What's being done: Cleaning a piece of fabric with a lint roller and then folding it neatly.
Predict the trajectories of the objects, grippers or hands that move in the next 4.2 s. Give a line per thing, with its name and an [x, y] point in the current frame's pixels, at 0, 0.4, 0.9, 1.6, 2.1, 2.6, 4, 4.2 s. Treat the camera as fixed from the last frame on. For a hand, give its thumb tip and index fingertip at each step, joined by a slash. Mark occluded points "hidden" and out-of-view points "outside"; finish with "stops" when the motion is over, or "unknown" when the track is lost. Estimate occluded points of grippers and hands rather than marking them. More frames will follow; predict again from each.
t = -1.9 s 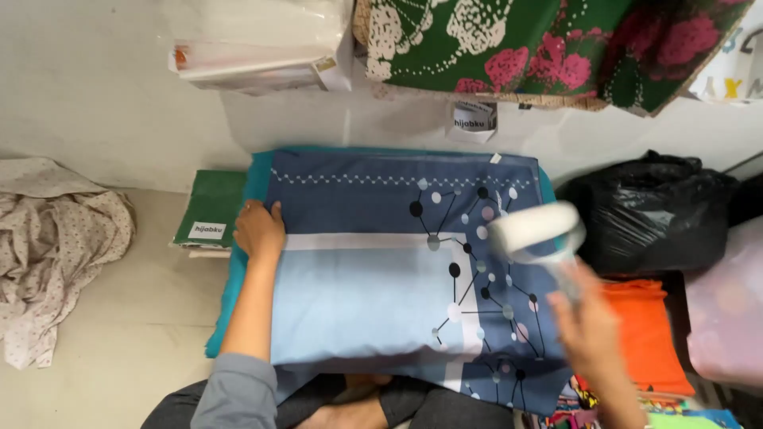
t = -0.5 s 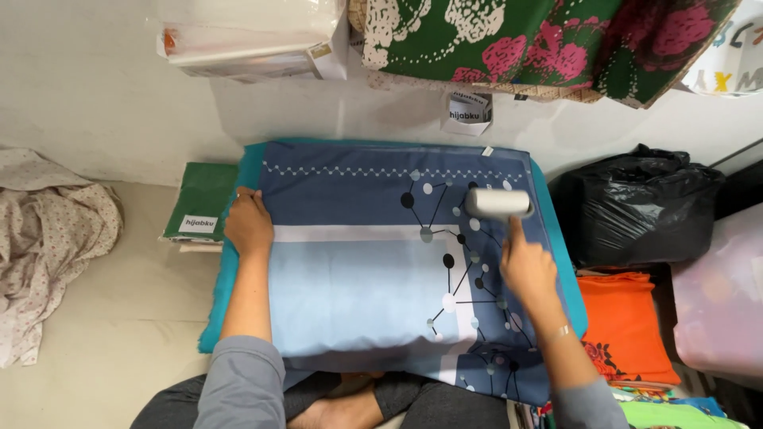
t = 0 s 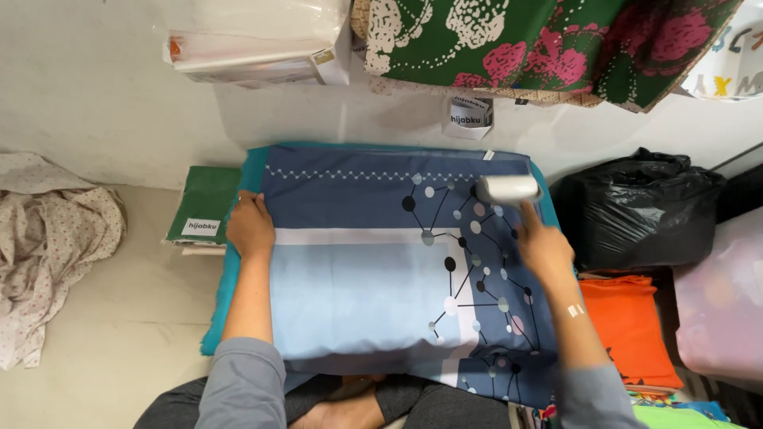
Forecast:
white lint roller with grey handle: [511, 193] [466, 225] [319, 185] [376, 223] [381, 205] [352, 212] [296, 174] [355, 218]
left hand: [257, 195]/[256, 203] [285, 227]/[269, 207] [298, 245]/[274, 226] [291, 172]/[276, 165] [283, 157]/[280, 154] [282, 155]/[268, 144] [297, 253]/[276, 232] [295, 252]/[273, 231]
right hand: [521, 228]/[526, 207] [500, 258]/[495, 233] [346, 205]/[342, 190] [412, 249]/[402, 230] [421, 236]/[411, 208] [390, 239]/[381, 221] [323, 191]/[315, 173] [388, 235]/[377, 219]

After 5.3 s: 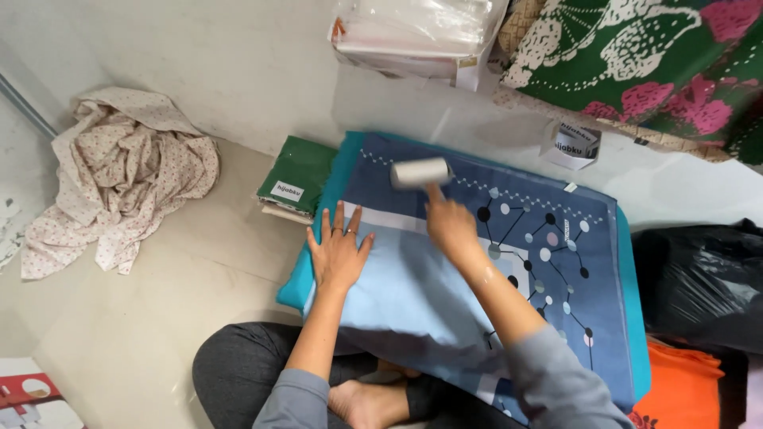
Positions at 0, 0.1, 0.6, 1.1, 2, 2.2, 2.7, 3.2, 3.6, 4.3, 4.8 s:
white lint roller with grey handle: [423, 176] [419, 159] [471, 208] [485, 236] [538, 218] [544, 191] [585, 225] [595, 273] [519, 279] [417, 221] [431, 261]
left hand: [372, 234]/[359, 209] [375, 236]/[358, 209] [381, 239]/[356, 209] [375, 237]/[353, 209] [368, 237]/[350, 211] [368, 236]/[350, 210] [366, 236]/[347, 210] [364, 236]/[346, 209] [366, 268]/[347, 238] [354, 261]/[338, 235] [344, 259]/[328, 227]
right hand: [430, 209]/[431, 190] [424, 186]/[427, 169] [476, 245]/[479, 222] [490, 279]/[498, 250] [537, 256]/[545, 237] [546, 223]/[553, 208] [588, 258]/[595, 240] [602, 318]/[611, 292] [569, 318]/[552, 290] [464, 240]/[442, 225] [484, 276]/[460, 266]

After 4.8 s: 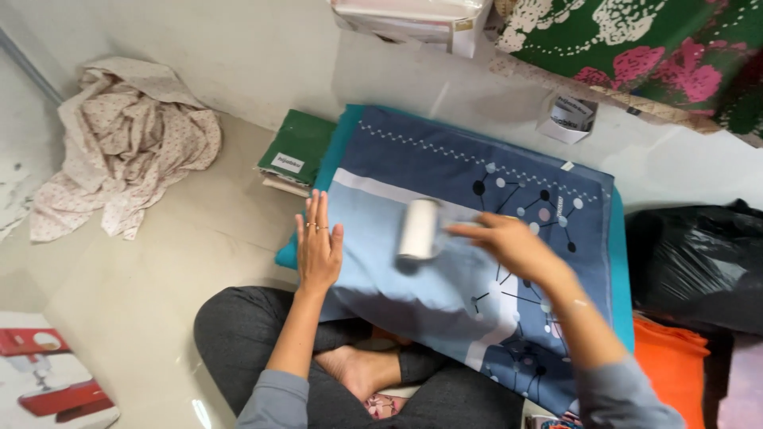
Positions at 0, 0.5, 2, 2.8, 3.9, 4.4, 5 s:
white lint roller with grey handle: [424, 230] [375, 223] [611, 182] [759, 185] outside stops
blue patterned fabric: [465, 242] [465, 242] [465, 242] [465, 242] [469, 245] [454, 248] [461, 286]
left hand: [339, 224]/[325, 194] [354, 232]/[337, 198] [366, 246]/[345, 208] [356, 235]/[343, 207] [367, 116]/[358, 112] [363, 117]/[364, 114] [304, 218]/[316, 217]
right hand: [475, 241]/[451, 232] [420, 240]/[396, 225] [599, 218]/[609, 196] [709, 255]/[736, 225] [635, 213]/[647, 201] [594, 196]/[604, 194] [643, 315]/[631, 303]

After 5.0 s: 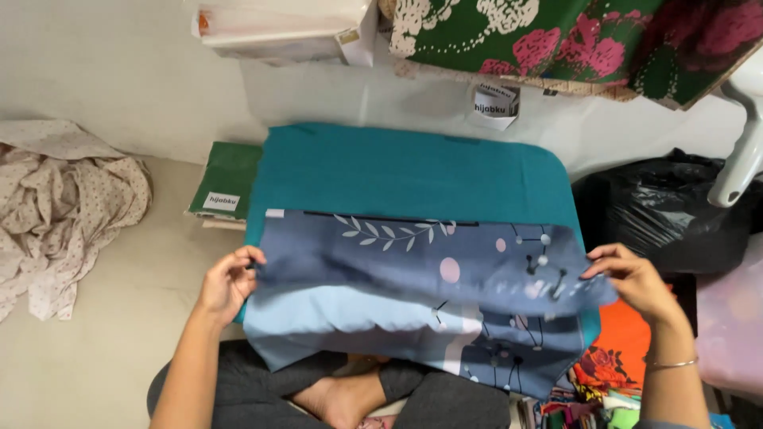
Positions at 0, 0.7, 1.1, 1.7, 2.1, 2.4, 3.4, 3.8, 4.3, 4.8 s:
blue patterned fabric: [423, 292] [419, 297] [418, 299] [439, 272] [420, 247] [423, 248] [418, 233] [415, 236] stops
left hand: [243, 260]/[257, 255] [276, 221]/[271, 206] [267, 227]/[269, 213] [104, 164]/[51, 161] [248, 129]/[238, 119] [278, 131]/[277, 123] [295, 134]/[278, 118] [268, 297]/[249, 284] [259, 312]/[242, 300] [335, 203]/[350, 190]
right hand: [601, 285]/[588, 276] [554, 236]/[562, 221] [581, 245]/[592, 228] unknown

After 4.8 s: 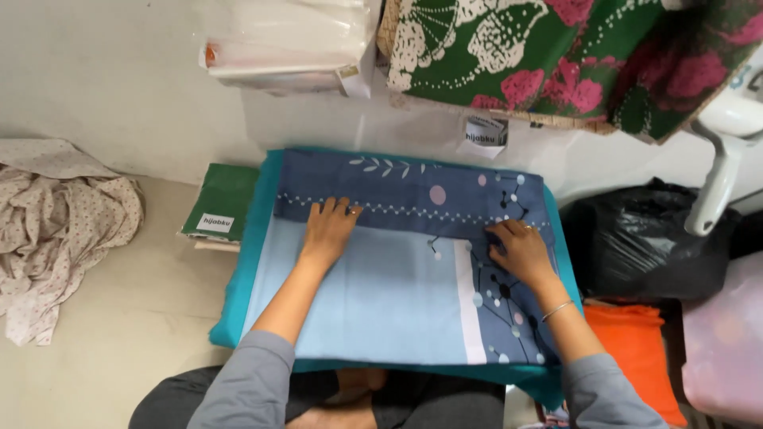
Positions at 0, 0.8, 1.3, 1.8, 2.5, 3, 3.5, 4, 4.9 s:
white lint roller with grey handle: [732, 131] [732, 131] [732, 131] [732, 131] [712, 170] [323, 186] [318, 211] [313, 196] [331, 169]
left hand: [340, 224]/[355, 212] [301, 228]/[320, 214] [379, 197]/[376, 176] [347, 189]/[331, 167] [318, 227]/[301, 206] [308, 226]/[298, 205] [307, 226]/[297, 204] [306, 224]/[296, 203] [312, 227]/[315, 208]
right hand: [495, 251]/[491, 230] [558, 242]/[546, 237] [386, 202]/[391, 176] [568, 214]/[567, 213] [695, 219]/[705, 222] [346, 221]/[346, 195] [339, 244]/[348, 219] [331, 231]/[342, 207] [350, 209]/[356, 184]

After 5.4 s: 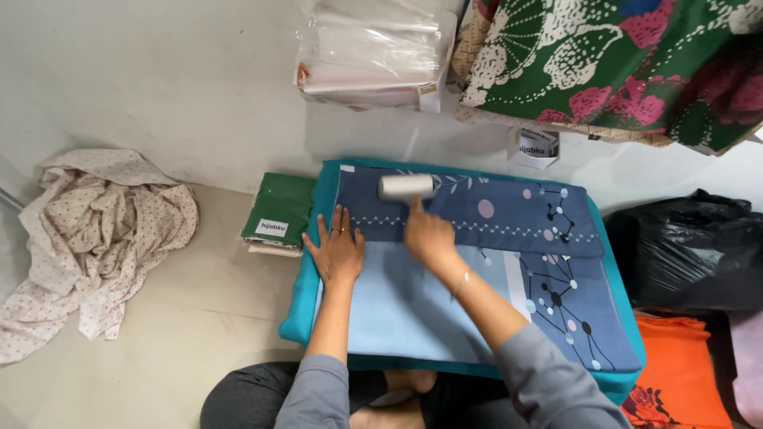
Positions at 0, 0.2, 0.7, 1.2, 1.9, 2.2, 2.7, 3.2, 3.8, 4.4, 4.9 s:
white lint roller with grey handle: [409, 189] [420, 184] [437, 224] [464, 207] [487, 226] [514, 191] [532, 225] [560, 229] [574, 213] [584, 281] [568, 305]
left hand: [355, 229]/[346, 212] [356, 229]/[341, 211] [391, 203]/[384, 182] [388, 201]/[374, 179] [387, 202]/[371, 178] [387, 200]/[371, 177] [386, 200]/[369, 178] [385, 199]/[368, 178] [385, 195]/[368, 173] [379, 246]/[369, 217] [332, 222]/[331, 202]
right hand: [416, 227]/[420, 201] [426, 223]/[432, 196] [448, 264]/[448, 232] [466, 252]/[475, 220] [490, 269]/[499, 239] [516, 231]/[525, 204] [543, 265]/[547, 240] [564, 269]/[572, 245] [575, 254]/[587, 227] [583, 335]/[604, 306] [584, 364]/[596, 329]

